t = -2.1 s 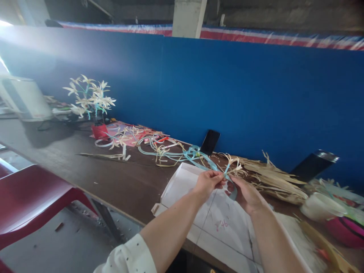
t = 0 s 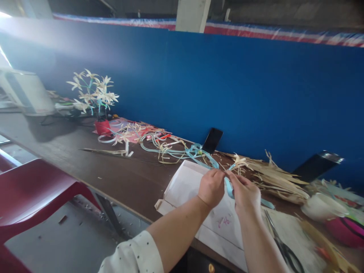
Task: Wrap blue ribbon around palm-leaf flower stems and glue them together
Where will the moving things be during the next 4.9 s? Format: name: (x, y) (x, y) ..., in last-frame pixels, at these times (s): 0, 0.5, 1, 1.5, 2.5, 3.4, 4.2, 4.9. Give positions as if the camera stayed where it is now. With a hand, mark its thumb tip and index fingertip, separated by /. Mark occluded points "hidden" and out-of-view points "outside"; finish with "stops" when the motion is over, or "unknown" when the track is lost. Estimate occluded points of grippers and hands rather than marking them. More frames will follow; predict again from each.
palm-leaf flower on a thin stem: (233, 166) (234, 166) (236, 167) (231, 166) (233, 168) (235, 171) (230, 168) (226, 162)
light blue ribbon strip: (229, 187) (231, 188) (233, 188) (235, 181) (234, 182) (236, 182) (231, 181) (230, 172)
left hand: (223, 176)/(227, 177) (224, 180)/(230, 174) (228, 177)/(231, 175) (229, 176)/(225, 173) (223, 177)/(227, 176) (224, 181)/(229, 184) (220, 178)/(223, 179) (219, 171)/(221, 172)
right hand: (229, 172)/(230, 173) (230, 171)/(231, 174) (233, 172)/(233, 175) (229, 176)/(229, 176) (229, 178)/(229, 177) (230, 179)/(229, 181) (225, 178)/(226, 177) (222, 169)/(223, 170)

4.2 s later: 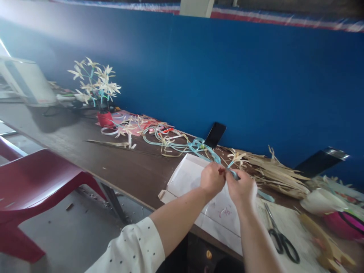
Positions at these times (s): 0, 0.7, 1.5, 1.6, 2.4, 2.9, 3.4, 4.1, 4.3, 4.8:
light blue ribbon strip: (234, 174) (233, 166) (231, 171) (230, 172) (231, 174) (231, 174) (232, 170) (232, 179) stops
left hand: (223, 171)/(225, 173) (222, 164)/(223, 166) (220, 160)/(221, 163) (224, 161)/(224, 167) (230, 163)/(224, 168) (228, 164)/(224, 168) (222, 164)/(221, 168) (230, 164)/(229, 165) (230, 164)/(229, 167) (228, 165)/(226, 168)
right hand: (228, 171)/(228, 171) (225, 162)/(225, 164) (229, 162)/(228, 165) stops

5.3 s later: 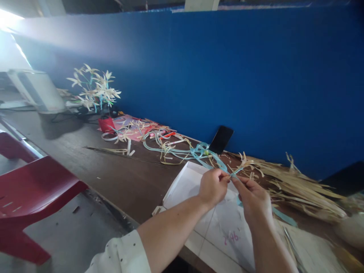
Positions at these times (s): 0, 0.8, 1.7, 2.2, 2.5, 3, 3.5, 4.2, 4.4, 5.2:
palm-leaf flower on a thin stem: (239, 168) (247, 169) (246, 169) (241, 167) (241, 166) (239, 165) (244, 165) (252, 167) (249, 166) (249, 167)
light blue ribbon strip: (239, 197) (237, 196) (241, 195) (240, 196) (240, 195) (239, 185) (243, 184) (241, 195) stops
left hand: (228, 177)/(230, 180) (234, 182)/(231, 184) (240, 181)/(236, 183) (236, 179)/(231, 181) (233, 177)/(230, 179) (232, 177)/(229, 180) (228, 178)/(230, 181) (241, 181)/(238, 185) (239, 181)/(236, 183) (236, 179)/(235, 177)
right hand: (234, 177)/(234, 178) (239, 176)/(237, 178) (239, 178)/(240, 177) (238, 178)/(236, 176) (236, 177)/(236, 177) (234, 177)/(234, 176) (235, 175)/(237, 175) (242, 176)/(243, 177) stops

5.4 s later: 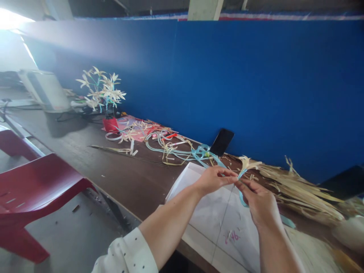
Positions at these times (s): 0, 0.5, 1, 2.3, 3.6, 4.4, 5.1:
palm-leaf flower on a thin stem: (244, 170) (236, 173) (233, 172) (229, 170) stops
light blue ribbon strip: (241, 196) (238, 199) (238, 198) (237, 188) (232, 192) (237, 187) (235, 193)
left hand: (238, 179)/(236, 176) (237, 180)/(233, 179) (236, 178)/(229, 178) (231, 175)/(225, 175) (232, 175)/(232, 178) (232, 174)/(227, 175) (231, 173)/(228, 174)
right hand: (236, 179)/(235, 178) (229, 185)/(228, 183) (230, 183)/(228, 183) (228, 184)/(229, 184) (233, 185)/(235, 187) (228, 181)/(229, 182) (231, 180)/(230, 180)

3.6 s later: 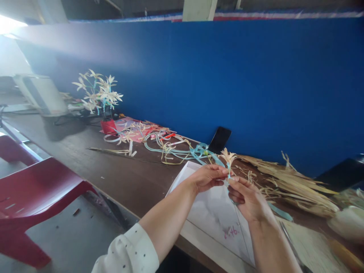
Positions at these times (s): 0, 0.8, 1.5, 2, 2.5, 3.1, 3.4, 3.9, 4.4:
palm-leaf flower on a thin stem: (229, 167) (227, 166) (227, 165) (227, 165) (227, 166) (231, 163) (223, 160) (222, 162) (222, 164)
light blue ribbon strip: (230, 188) (234, 183) (232, 189) (234, 181) (234, 183) (232, 189) (226, 185) (227, 177) (227, 178)
left hand: (228, 171)/(229, 174) (229, 170)/(224, 171) (228, 169)/(225, 171) (228, 169)/(225, 173) (227, 170)/(225, 172) (229, 167)/(230, 170) (224, 165)/(225, 168) (225, 167)/(219, 170) (224, 170)/(220, 171)
right hand: (230, 181)/(232, 183) (226, 178)/(227, 178) (229, 176)/(227, 176) (231, 178)/(230, 177) (225, 176)/(227, 179) (229, 173)/(230, 174) (222, 172)/(223, 172) (222, 174)/(222, 174) (221, 175)/(220, 176)

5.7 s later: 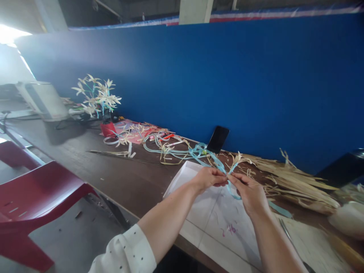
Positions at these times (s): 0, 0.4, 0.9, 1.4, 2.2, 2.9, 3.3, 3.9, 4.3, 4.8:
palm-leaf flower on a thin stem: (234, 166) (234, 167) (237, 166) (235, 165) (237, 164) (243, 164) (236, 165) (226, 168) stops
left hand: (231, 178)/(228, 179) (227, 179)/(224, 178) (231, 174)/(228, 177) (231, 173)/(228, 179) (225, 173)/(224, 177) (230, 179)/(232, 178) (225, 167)/(226, 172) (229, 172)/(226, 175) (229, 173)/(226, 177) (231, 176)/(226, 178)
right hand: (229, 175)/(229, 174) (229, 174)/(229, 176) (232, 175)/(232, 173) (230, 176)/(230, 175) (231, 174)/(230, 174) (234, 171)/(235, 173) (230, 175)/(230, 176) (226, 178)/(224, 178) stops

